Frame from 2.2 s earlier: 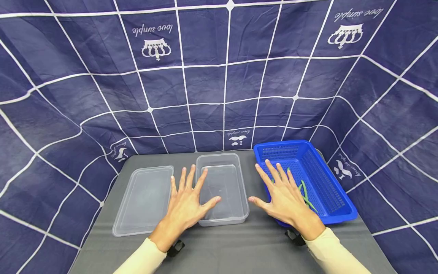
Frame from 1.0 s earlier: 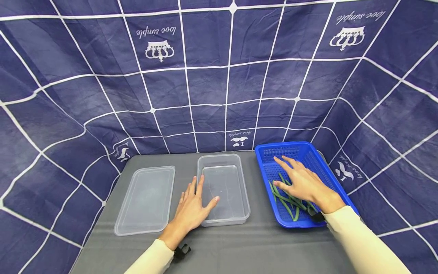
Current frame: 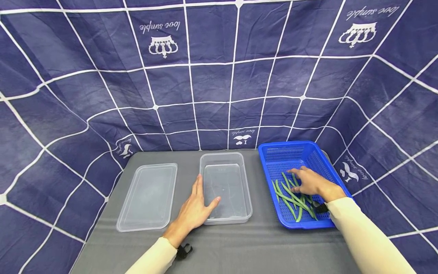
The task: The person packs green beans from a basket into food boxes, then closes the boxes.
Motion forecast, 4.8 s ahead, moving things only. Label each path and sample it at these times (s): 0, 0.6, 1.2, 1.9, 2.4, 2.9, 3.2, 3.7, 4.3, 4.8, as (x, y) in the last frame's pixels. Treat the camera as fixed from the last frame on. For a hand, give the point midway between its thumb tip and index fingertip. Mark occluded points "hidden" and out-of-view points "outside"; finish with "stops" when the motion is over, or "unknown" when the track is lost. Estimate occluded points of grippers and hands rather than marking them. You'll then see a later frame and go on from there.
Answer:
green bean: (297, 186) (298, 186) (296, 182) (283, 168) (262, 160) (240, 156) (229, 157) (219, 161) (221, 170) (221, 170)
right hand: (289, 183) (292, 189) (290, 184) (278, 169) (259, 160) (242, 159) (231, 159) (222, 161) (219, 161) (226, 160)

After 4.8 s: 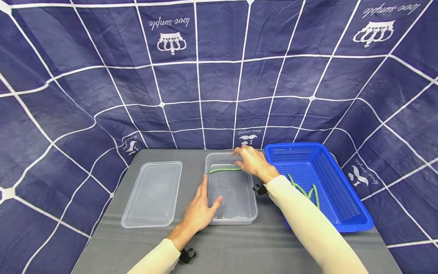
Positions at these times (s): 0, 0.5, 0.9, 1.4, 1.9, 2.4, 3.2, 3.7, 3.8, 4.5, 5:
right hand: (232, 160) (243, 162) (253, 163) (268, 167) (281, 172) (286, 187) (292, 200) (294, 201) (294, 201) (297, 198) (296, 190)

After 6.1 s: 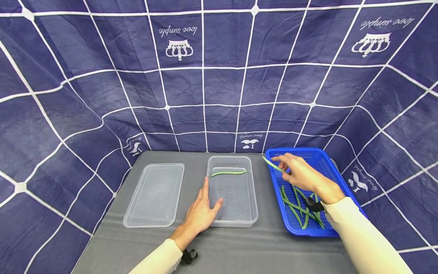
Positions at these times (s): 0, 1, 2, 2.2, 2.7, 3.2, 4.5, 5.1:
green bean: (279, 169) (244, 162) (231, 160) (230, 160) (228, 161) (229, 171) stops
right hand: (277, 168) (243, 163) (229, 161) (228, 161) (224, 161) (225, 160) (237, 162) (248, 163)

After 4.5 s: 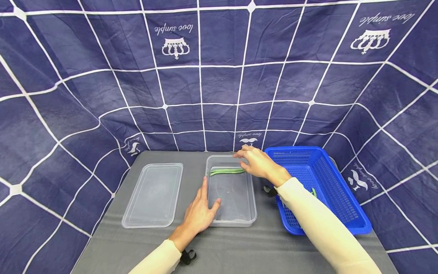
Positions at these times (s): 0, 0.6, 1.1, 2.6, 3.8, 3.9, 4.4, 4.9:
right hand: (235, 161) (247, 163) (261, 164) (288, 184) (286, 193) (286, 192) (287, 187) (287, 183)

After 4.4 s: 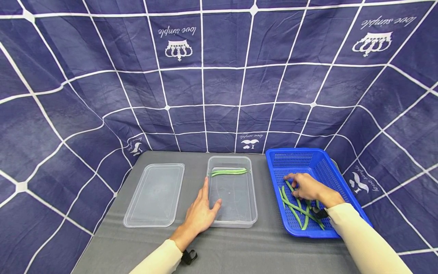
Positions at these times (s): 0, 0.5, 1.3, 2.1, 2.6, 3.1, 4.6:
green bean: (295, 194) (294, 188) (290, 178) (269, 166) (254, 166) (240, 165) (226, 167)
right hand: (288, 189) (288, 184) (285, 174) (267, 167) (252, 167) (239, 167) (223, 168)

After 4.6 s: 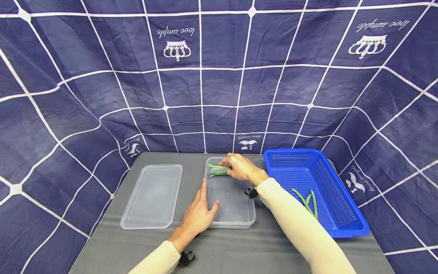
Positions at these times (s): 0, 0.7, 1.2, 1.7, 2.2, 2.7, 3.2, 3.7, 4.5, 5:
green bean: (224, 167) (227, 184) stops
green bean: (299, 211) (299, 211) (299, 211) (299, 211) (299, 211) (299, 211) (299, 211) (299, 210) (296, 206) (295, 199)
right hand: (221, 169) (231, 168) (242, 168) (258, 168) (272, 175) (281, 194) (287, 210) (290, 210) (292, 205) (290, 196)

